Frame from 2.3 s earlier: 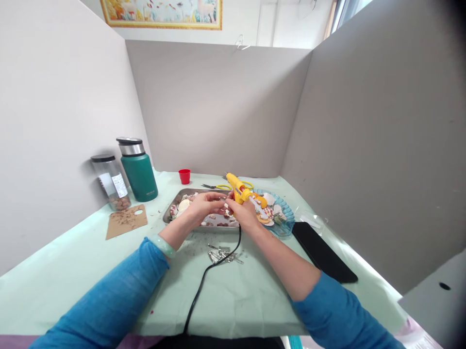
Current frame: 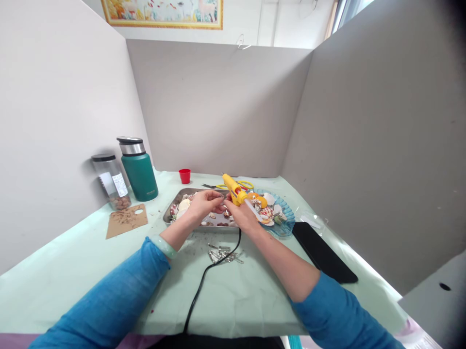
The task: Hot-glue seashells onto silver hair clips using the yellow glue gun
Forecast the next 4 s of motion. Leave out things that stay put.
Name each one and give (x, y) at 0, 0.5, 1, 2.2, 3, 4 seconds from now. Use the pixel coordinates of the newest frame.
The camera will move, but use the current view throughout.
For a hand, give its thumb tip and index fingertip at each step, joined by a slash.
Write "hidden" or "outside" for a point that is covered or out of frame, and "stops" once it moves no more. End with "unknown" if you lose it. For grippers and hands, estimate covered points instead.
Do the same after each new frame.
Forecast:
left hand: (228, 199)/(223, 199) (229, 200)/(223, 199) (227, 199)/(223, 198) (224, 199)/(223, 197) (227, 201)/(224, 199) (216, 216)/(219, 216)

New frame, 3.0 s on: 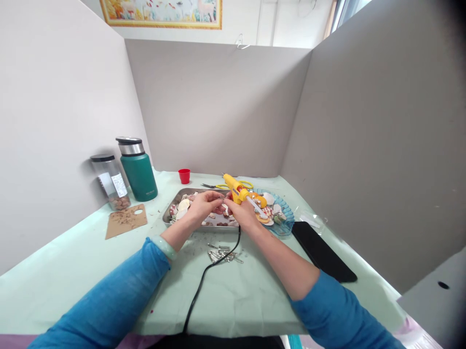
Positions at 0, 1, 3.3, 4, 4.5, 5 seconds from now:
yellow hot glue gun: (236, 189) (237, 189) (245, 182) (235, 196) (235, 195) (243, 193)
blue scalloped plastic plate: (273, 213) (273, 213) (109, 242) (103, 246) stops
left hand: (227, 201)/(224, 199) (216, 216)/(219, 216) (110, 257)/(112, 270) (154, 265)/(159, 272) unknown
right hand: (225, 199)/(227, 197) (227, 200)/(228, 196) (229, 192)/(236, 193) (226, 208)/(229, 207) (226, 208)/(229, 210) (231, 204)/(235, 205)

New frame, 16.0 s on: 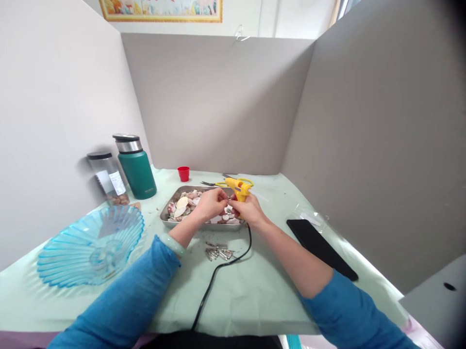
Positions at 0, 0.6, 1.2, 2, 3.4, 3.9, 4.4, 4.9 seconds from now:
yellow hot glue gun: (240, 189) (237, 189) (229, 190) (231, 193) stops
silver hair clip with seashells: (229, 201) (228, 200) (219, 201) (205, 191) stops
left hand: (225, 203)/(226, 201) (228, 205)/(225, 203) (224, 203)/(218, 202) (205, 191)/(202, 190) (204, 189)/(201, 188) (207, 190)/(202, 189) stops
right hand: (228, 202)/(232, 200) (228, 204)/(230, 200) (219, 204)/(222, 200) (222, 198)/(222, 213) stops

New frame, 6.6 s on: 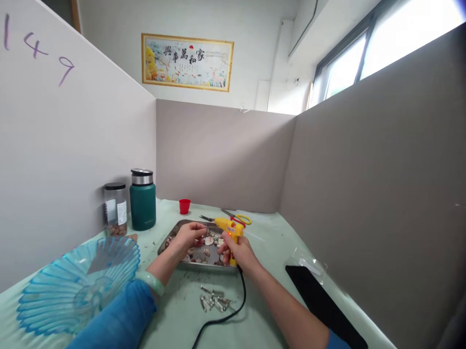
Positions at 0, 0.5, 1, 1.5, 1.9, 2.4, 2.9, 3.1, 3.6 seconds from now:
yellow hot glue gun: (232, 230) (236, 226) (238, 224) (213, 239) (210, 250) (211, 240) (227, 229) stops
silver hair clip with seashells: (207, 229) (218, 239) (218, 237) (198, 217) (207, 221) (202, 221) stops
left hand: (211, 229)/(205, 228) (219, 241)/(216, 240) (216, 242)/(216, 241) (202, 219)/(198, 217) (211, 224)/(205, 222) (207, 221)/(202, 219) stops
right hand: (224, 229)/(222, 246) (228, 225)/(225, 235) (228, 231)/(230, 232) (211, 251)/(216, 241) (227, 242)/(223, 244) (216, 245)/(216, 239) (219, 235)/(218, 247) stops

